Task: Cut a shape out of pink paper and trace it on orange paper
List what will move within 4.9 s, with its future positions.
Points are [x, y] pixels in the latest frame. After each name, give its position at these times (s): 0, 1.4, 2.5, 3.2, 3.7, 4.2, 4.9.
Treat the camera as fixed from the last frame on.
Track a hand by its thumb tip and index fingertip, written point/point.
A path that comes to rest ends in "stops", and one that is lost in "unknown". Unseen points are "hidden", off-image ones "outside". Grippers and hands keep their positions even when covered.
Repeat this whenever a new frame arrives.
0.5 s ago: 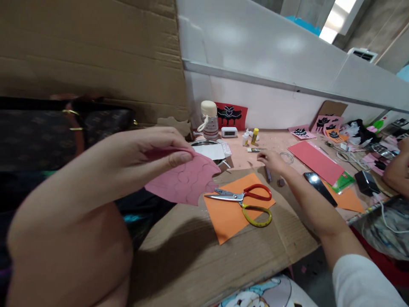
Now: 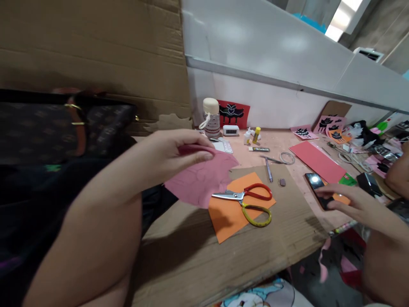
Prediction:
pink paper with drawn outline: [201, 177] [239, 131] [239, 133] [180, 132] [179, 135] [177, 137] [174, 133]
scissors with red and yellow handles: [244, 199] [241, 200] [307, 131] [256, 159] [247, 169] stops
left hand: [211, 155]/[213, 157] [228, 135]/[219, 140] [230, 146]/[224, 150] [198, 141]/[196, 138] unknown
right hand: [326, 204]/[316, 194] [254, 211]/[242, 199] [277, 136]/[286, 125] [240, 176]/[239, 161] [234, 182]/[234, 171] [232, 181]/[235, 173] [234, 179]/[235, 170]

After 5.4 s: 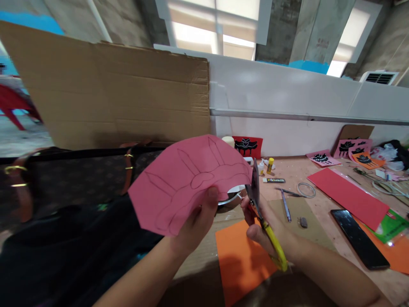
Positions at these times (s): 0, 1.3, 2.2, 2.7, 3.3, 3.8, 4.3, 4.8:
pink paper with drawn outline: [192, 181] [195, 183] [193, 178] [192, 177] [191, 175] [186, 172] [184, 169] [182, 168]
left hand: [216, 189]/[219, 180] [220, 188]/[220, 181] [216, 186]/[218, 183] [214, 186]/[217, 180] [204, 184]/[203, 184] [204, 182]/[203, 181] [203, 183]/[212, 195] [204, 183]/[209, 197]
right hand: [241, 232]/[245, 214] [248, 225]/[245, 212] [251, 222]/[245, 212] [247, 222]/[244, 212] [245, 222]/[244, 213] [245, 222]/[246, 215] [244, 223]/[246, 216] [241, 224]/[245, 215]

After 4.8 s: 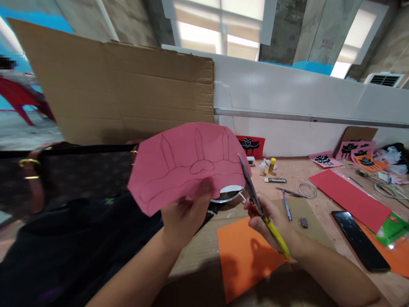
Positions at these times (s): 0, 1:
left hand: [209, 179]/[214, 194] [201, 176]/[206, 194]

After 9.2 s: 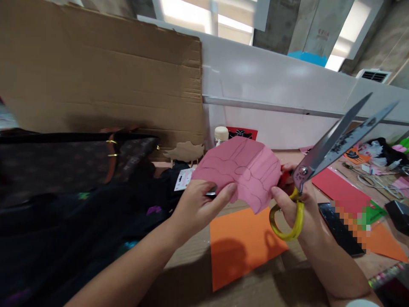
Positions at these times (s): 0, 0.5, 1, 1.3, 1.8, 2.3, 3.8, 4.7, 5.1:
pink paper with drawn outline: [239, 171] [186, 144] [189, 145] [192, 147] [192, 148] [192, 147] [192, 145] [193, 143] [193, 142]
scissors with red and yellow handles: [299, 177] [253, 200] [249, 207] [250, 207] [250, 204] stops
left hand: [231, 184]/[223, 201] [189, 162]/[187, 180] [194, 163]/[196, 183] [196, 167]/[200, 184] [197, 167]/[200, 184] [198, 167]/[202, 183] [196, 165]/[202, 177] [194, 164]/[194, 182] [194, 163]/[186, 186]
right hand: [268, 187]/[277, 172] [244, 219]/[239, 202] [240, 228]/[232, 211] [242, 228]/[233, 210] [241, 225]/[234, 210] [240, 225]/[235, 209] [241, 225]/[235, 210] [239, 227]/[234, 212] [237, 226]/[234, 211]

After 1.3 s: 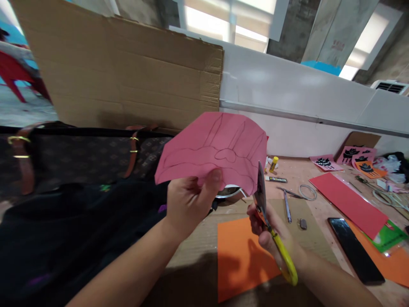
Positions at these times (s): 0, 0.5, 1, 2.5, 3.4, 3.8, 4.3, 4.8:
left hand: [218, 171]/[220, 189] [218, 172]/[220, 189] [219, 172]/[221, 188] [218, 169]/[223, 182] [215, 168]/[213, 186] [215, 167]/[206, 189] [214, 166]/[193, 190] [213, 167]/[201, 185]
right hand: [257, 239]/[246, 217] [257, 235]/[247, 218] [256, 236]/[248, 217] [258, 236]/[249, 218] [255, 237]/[247, 220] [254, 236]/[247, 219] [253, 239]/[246, 221] [249, 238]/[246, 221]

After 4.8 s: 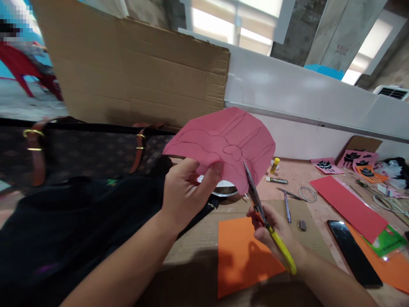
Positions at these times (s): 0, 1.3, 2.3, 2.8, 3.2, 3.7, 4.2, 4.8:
pink paper with drawn outline: [224, 146] [224, 146] [222, 151] [244, 170] [246, 172] [249, 174] [264, 189] [264, 181]
scissors with red and yellow handles: [261, 212] [260, 213] [287, 198] [291, 193] [284, 202] [318, 193] [326, 197] [299, 222]
left hand: [218, 165]/[206, 182] [218, 163]/[210, 176] [231, 162]/[221, 178] [253, 179]/[253, 183] unknown
right hand: [251, 234]/[247, 219] [250, 238]/[247, 222] [265, 208]/[270, 195] [265, 201]/[271, 191] [261, 224]/[266, 210] [286, 201]/[292, 190] [298, 203]/[300, 191] [292, 238]/[282, 216]

